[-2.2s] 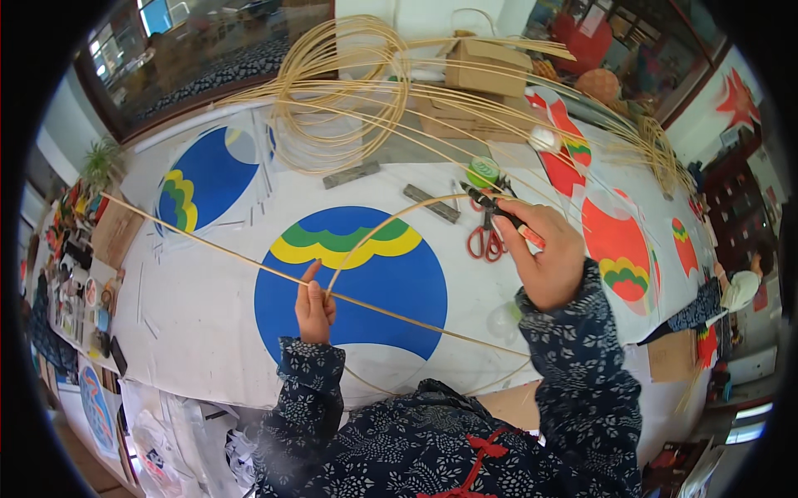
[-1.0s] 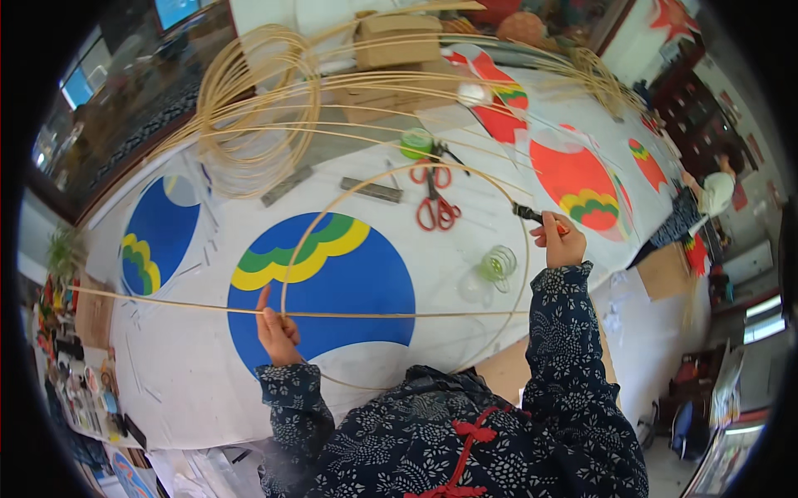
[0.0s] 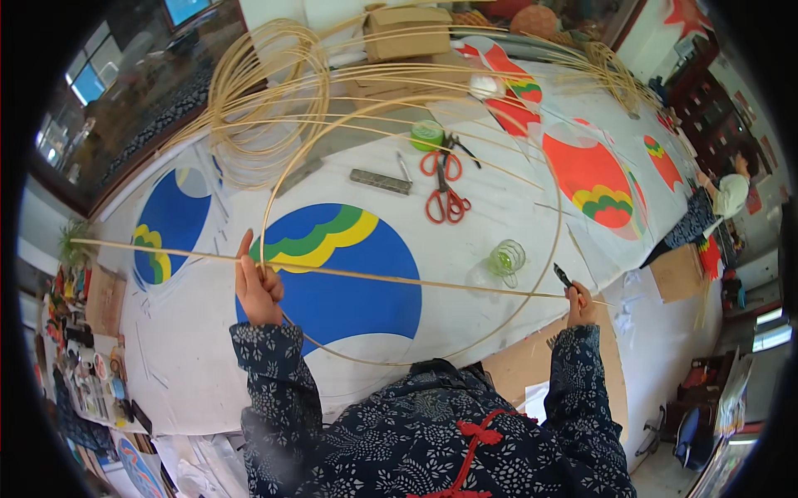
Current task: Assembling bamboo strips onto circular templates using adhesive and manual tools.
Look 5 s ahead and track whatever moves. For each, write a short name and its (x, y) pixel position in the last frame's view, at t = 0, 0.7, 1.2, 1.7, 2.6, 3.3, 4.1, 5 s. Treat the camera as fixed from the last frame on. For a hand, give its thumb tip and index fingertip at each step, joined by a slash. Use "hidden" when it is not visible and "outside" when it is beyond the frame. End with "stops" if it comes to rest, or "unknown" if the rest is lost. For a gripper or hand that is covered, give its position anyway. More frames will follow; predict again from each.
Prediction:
bamboo hoop frame with straight spine: (418, 283) (427, 235) (460, 161) (463, 213) (338, 143) (357, 154) (388, 120) (379, 133)
black glue brush with red-tipped handle: (565, 280) (575, 268) (603, 252) (627, 247) (584, 213) (535, 254) (546, 279) (524, 262)
left hand: (243, 255)/(252, 235) (226, 184)/(245, 169) (263, 233)/(231, 210) (257, 186)/(242, 155) (286, 318)/(294, 318) (323, 319)/(331, 316) (339, 222)/(344, 224) (325, 252)/(299, 228)
right hand: (573, 289)/(573, 282) (584, 270)/(580, 267) (612, 261)/(610, 254) (633, 255)/(633, 247) (598, 217)/(592, 215) (557, 252)/(552, 257) (568, 279)/(563, 284) (550, 259)/(541, 262)

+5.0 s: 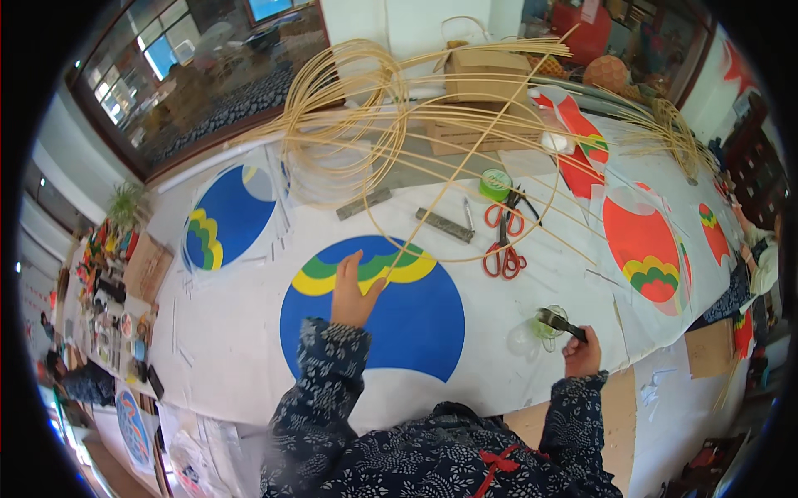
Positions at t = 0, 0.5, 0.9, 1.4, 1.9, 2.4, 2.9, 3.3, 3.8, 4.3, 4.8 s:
bamboo hoop frame with straight spine: (451, 178) (424, 223) stops
black glue brush with red-tipped handle: (565, 326) (450, 351) (379, 419) (297, 478) (287, 454) (292, 453) (292, 458) (279, 456) (258, 469) (254, 476) (261, 468)
white fabric scrap: hidden hidden hidden hidden (301, 466) (289, 472) (294, 472) (290, 478) hidden hidden hidden
left hand: (380, 282)/(360, 254) (347, 461)/(325, 447) (339, 491)/(318, 485) (310, 496)/(302, 497) (308, 465)/(294, 470) (292, 470)/(283, 466) (295, 475)/(291, 471) (290, 481)/(285, 477) (261, 488)/(258, 489) (255, 482)/(253, 483) (281, 478)/(284, 479)
right hand: (590, 327)/(581, 329) (476, 337)/(466, 347) (398, 399)/(390, 408) (302, 470)/(304, 470) (285, 448)/(289, 447) (288, 448)/(292, 447) (290, 452)/(292, 451) (282, 456)/(279, 453) (266, 473)/(259, 471) (264, 482)/(255, 481) (268, 473)/(261, 470)

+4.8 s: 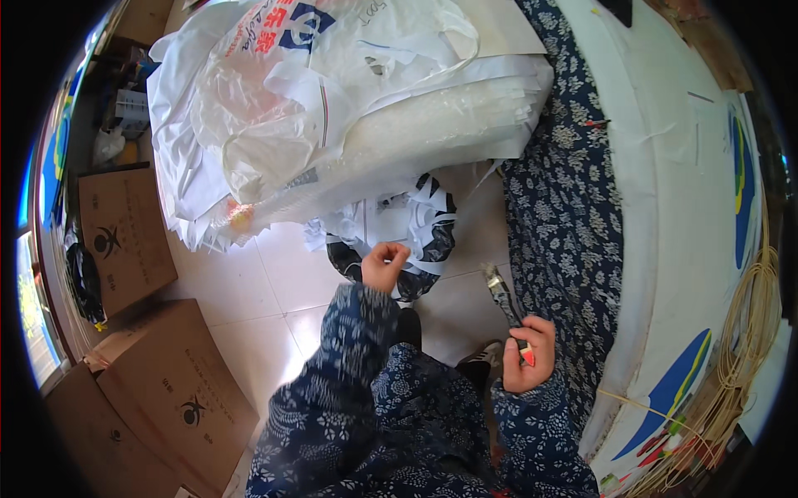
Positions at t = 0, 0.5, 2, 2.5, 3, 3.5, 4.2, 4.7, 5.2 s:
bamboo hoop frame with straight spine: (686, 427) (686, 427) (686, 427) (686, 427) (720, 421) (715, 441) (707, 436) (726, 388) (739, 394)
black glue brush with red-tipped handle: (507, 310) (493, 305) (613, 441) outside (619, 470) (621, 462) (623, 457) stops
left hand: (406, 251)/(403, 252) (365, 242)/(358, 252) (390, 298)/(387, 282) (686, 381)/(694, 362) (700, 384)/(692, 383) (683, 424)/(684, 415) (657, 432)/(658, 421) (660, 396)/(660, 382) (679, 379)/(679, 368)
right hand: (512, 341)/(517, 330) (499, 332)/(503, 321) (608, 456)/(612, 451) outside (619, 473)/(618, 473) (623, 466)/(619, 465) (620, 463)/(620, 461) (621, 460)/(622, 458) (625, 456)/(618, 455)

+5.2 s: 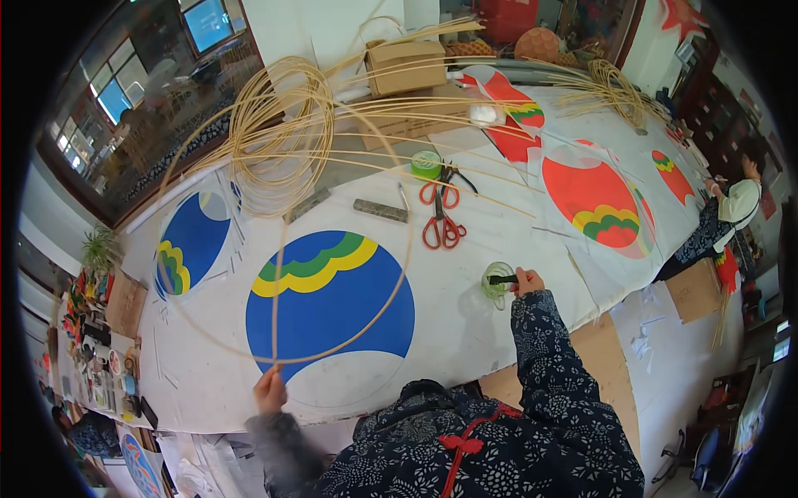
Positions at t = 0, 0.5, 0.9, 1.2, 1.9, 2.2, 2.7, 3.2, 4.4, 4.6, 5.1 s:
bamboo hoop frame with straight spine: (286, 218) (361, 205) (359, 202) (361, 206) (363, 207) (356, 204) (365, 202) (362, 193) stops
black glue brush with red-tipped handle: (509, 279) (510, 277) (477, 142) (422, 113) (423, 123) (463, 216) (437, 144) (495, 191) (508, 286) (506, 280) (512, 288)
left hand: (276, 375)/(280, 366) (328, 345)/(332, 338) (328, 352)/(330, 343) (330, 357)/(329, 347) (330, 357)/(330, 348) (327, 349)/(334, 343) (332, 351)/(338, 347) (336, 334)/(338, 325) (337, 329)/(339, 321) (339, 324)/(342, 316) (341, 326)/(343, 315)
right hand: (518, 267)/(517, 279) (523, 272)/(522, 273) (493, 144)/(490, 139) (424, 113)/(429, 108) (426, 127)/(429, 122) (463, 215)/(466, 213) (437, 148)/(441, 143) (511, 190)/(510, 190) (515, 277)/(514, 285) (518, 276)/(517, 279) (527, 275)/(522, 284)

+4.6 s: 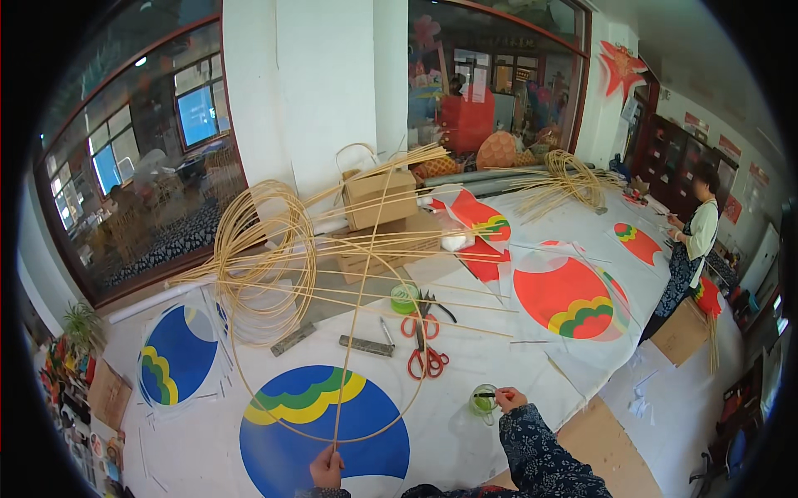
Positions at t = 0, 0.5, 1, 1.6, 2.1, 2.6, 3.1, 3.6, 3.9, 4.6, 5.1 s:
bamboo hoop frame with straight spine: (353, 330) (351, 335) (350, 349) stops
black glue brush with red-tipped handle: (489, 395) (496, 401) (498, 398) (458, 351) (403, 267) (445, 343) (445, 367) (400, 434) (383, 448) (384, 448) (403, 436)
left hand: (335, 453)/(336, 446) (337, 455)/(338, 446) (338, 460)/(338, 450) (337, 460)/(340, 454) (337, 463)/(340, 456) (337, 460)/(343, 455) (343, 457)/(351, 453) (344, 455)/(351, 450) (346, 455)/(352, 451) stops
right hand: (501, 389)/(500, 392) (508, 387)/(505, 395) (511, 388)/(506, 394) (465, 351)/(462, 349) (406, 273)/(405, 266) (448, 342)/(451, 342) (449, 368)/(450, 365) (409, 444)/(408, 436) (400, 462)/(394, 450) (395, 461)/(391, 450) (418, 440)/(416, 434)

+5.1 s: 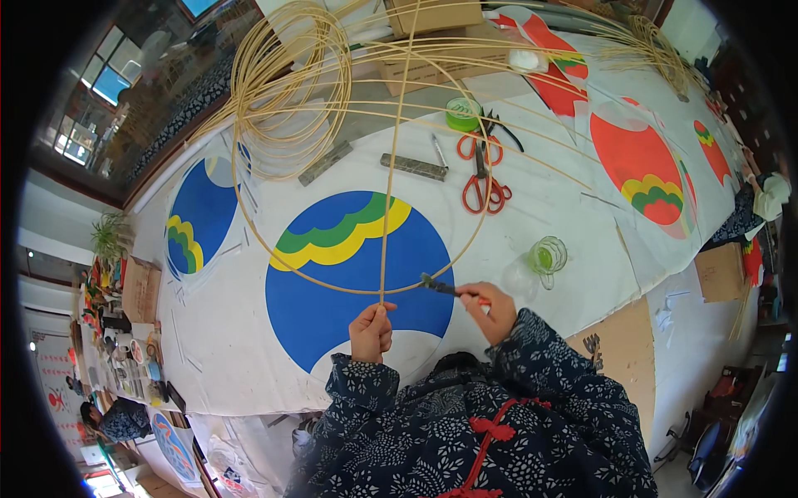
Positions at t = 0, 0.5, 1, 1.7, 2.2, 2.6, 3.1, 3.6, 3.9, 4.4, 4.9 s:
bamboo hoop frame with straight spine: (391, 166) (391, 166) (390, 162) (390, 162) (389, 167) (391, 168) (388, 167) (324, 118) (245, 103) (314, 136) (292, 161)
black glue brush with red-tipped handle: (451, 290) (526, 215) (521, 239) (498, 132) (423, 57) (499, 150) (432, 283) (602, 236) (568, 253) (555, 254) (561, 250)
left hand: (382, 307)/(393, 308) (381, 308)/(392, 309) (380, 308)/(390, 309) (376, 313)/(387, 314) (377, 323)/(387, 324) (376, 316)/(387, 319) (378, 305)/(390, 307) (333, 338)/(346, 336) (310, 321)/(317, 320) (352, 317)/(355, 318) (340, 342)/(342, 342)
right hand: (468, 299)/(466, 290) (535, 225)/(533, 216) (526, 250)/(529, 240) (499, 135)/(500, 132) (419, 63)/(418, 56) (500, 146)/(507, 153) (447, 289)/(443, 283) (627, 253)/(618, 244) (572, 251)/(572, 248) (561, 250)/(563, 250) (572, 248)/(567, 252)

